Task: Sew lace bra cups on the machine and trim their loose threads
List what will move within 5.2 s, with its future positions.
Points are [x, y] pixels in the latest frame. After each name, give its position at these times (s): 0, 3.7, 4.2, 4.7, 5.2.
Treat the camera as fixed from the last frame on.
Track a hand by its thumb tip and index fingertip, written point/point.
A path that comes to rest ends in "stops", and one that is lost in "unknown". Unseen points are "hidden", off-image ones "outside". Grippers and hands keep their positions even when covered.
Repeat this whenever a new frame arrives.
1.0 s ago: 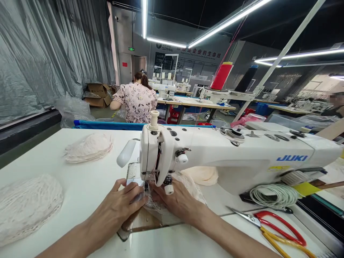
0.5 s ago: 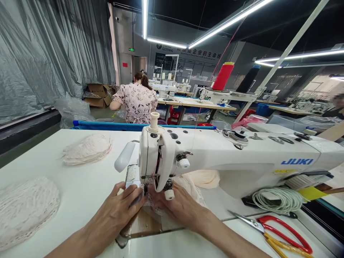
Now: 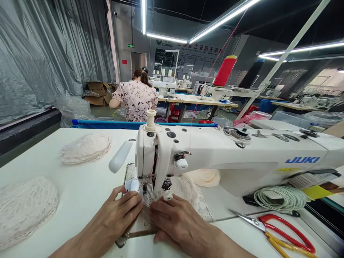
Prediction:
white lace bra cup: [175, 197] outside outside hidden hidden
right hand: [150, 239]/[153, 222] outside/[171, 253] outside unknown

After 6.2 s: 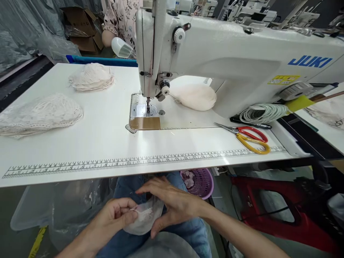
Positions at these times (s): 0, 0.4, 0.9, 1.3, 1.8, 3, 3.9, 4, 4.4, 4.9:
white lace bra cup: [143, 217] [138, 218] [135, 218] [138, 220] [132, 215] [143, 215] [145, 214] [146, 216] [149, 215] [144, 221]
left hand: [141, 210]/[140, 220] [137, 217]/[138, 217] [134, 216]/[132, 225] [131, 217]/[126, 228] [136, 194]/[131, 200] [141, 212]/[140, 220] [138, 219]/[144, 221] [137, 222]/[144, 221] [142, 226]/[139, 225] [139, 226]/[135, 232]
right hand: [150, 240]/[138, 197] [148, 221]/[148, 220] [150, 221]/[153, 214] [153, 224]/[153, 221] [132, 222]/[136, 197] [148, 214]/[147, 210] [153, 202]/[153, 201] [153, 202]/[153, 202] [143, 216]/[145, 214] [148, 222]/[150, 218]

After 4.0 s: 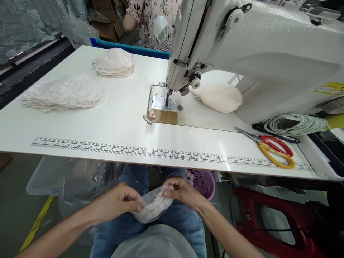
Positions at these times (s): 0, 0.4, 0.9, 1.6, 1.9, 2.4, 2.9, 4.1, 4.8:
left hand: [145, 209]/[151, 209] [150, 214]/[146, 212] [146, 213]/[142, 218] [148, 210]/[144, 216] [146, 208]/[142, 217] [151, 216]/[147, 215] [153, 206]/[147, 215] [145, 213]/[147, 218] [149, 214]/[146, 218]
right hand: [163, 194]/[161, 193] [153, 204]/[153, 203] [157, 211]/[157, 208] [156, 215]/[155, 208] [155, 209]/[156, 207] [153, 210]/[155, 209] [154, 211]/[155, 205] [163, 202]/[163, 201] [155, 214]/[157, 209]

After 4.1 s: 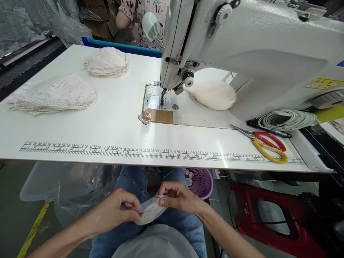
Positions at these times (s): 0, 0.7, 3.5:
scissors with red and yellow handles: [262, 142] [262, 142] [289, 202]
right hand: [159, 203]/[160, 202] [152, 215]/[154, 210] [262, 195]/[279, 189]

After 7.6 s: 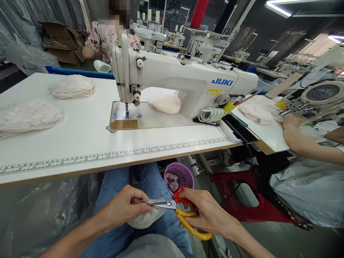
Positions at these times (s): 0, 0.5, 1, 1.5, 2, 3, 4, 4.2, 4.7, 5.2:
white lace bra cup: [145, 216] [147, 213] [150, 209] [153, 203] [148, 195] [141, 197] [140, 200] [139, 199] [139, 202] [138, 202]
scissors with red and yellow handles: [180, 210] [180, 209] [180, 205] [185, 193] [202, 140] [201, 130] stops
left hand: [155, 208]/[153, 214] [154, 205]/[152, 213] [158, 199]/[156, 207] [162, 195]/[158, 199] [156, 189]/[151, 195] [144, 196]/[141, 200] [139, 200]/[140, 204] [136, 203]/[140, 204] [130, 212]/[134, 212] [129, 207]/[135, 209]
right hand: [177, 225]/[178, 204] [177, 226]/[180, 206] [180, 215]/[182, 204] [187, 198]/[184, 187] [203, 142]/[202, 138] [144, 195]/[152, 194] [141, 195]/[146, 194] [141, 198]/[144, 197] [144, 196]/[146, 196] [145, 195]/[147, 196]

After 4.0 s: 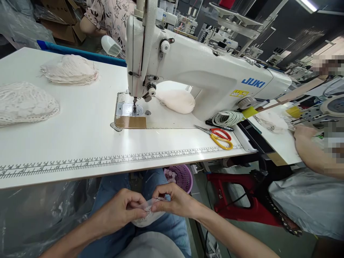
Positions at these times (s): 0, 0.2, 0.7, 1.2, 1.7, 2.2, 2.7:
white lace bra cup: [148, 214] [147, 212] [147, 216] [145, 216] [146, 214] [145, 219] [140, 212]
left hand: [146, 214]/[147, 218] [143, 217]/[147, 217] [137, 227]/[140, 226] [136, 223]/[141, 224] [139, 224]/[142, 223] [146, 223]/[139, 226] [142, 213]/[139, 220]
right hand: [151, 212]/[154, 207] [150, 215]/[152, 210] [154, 212]/[155, 209] [155, 210]/[156, 209] [155, 206]/[155, 206] [147, 216]/[147, 204] [143, 211]/[143, 201]

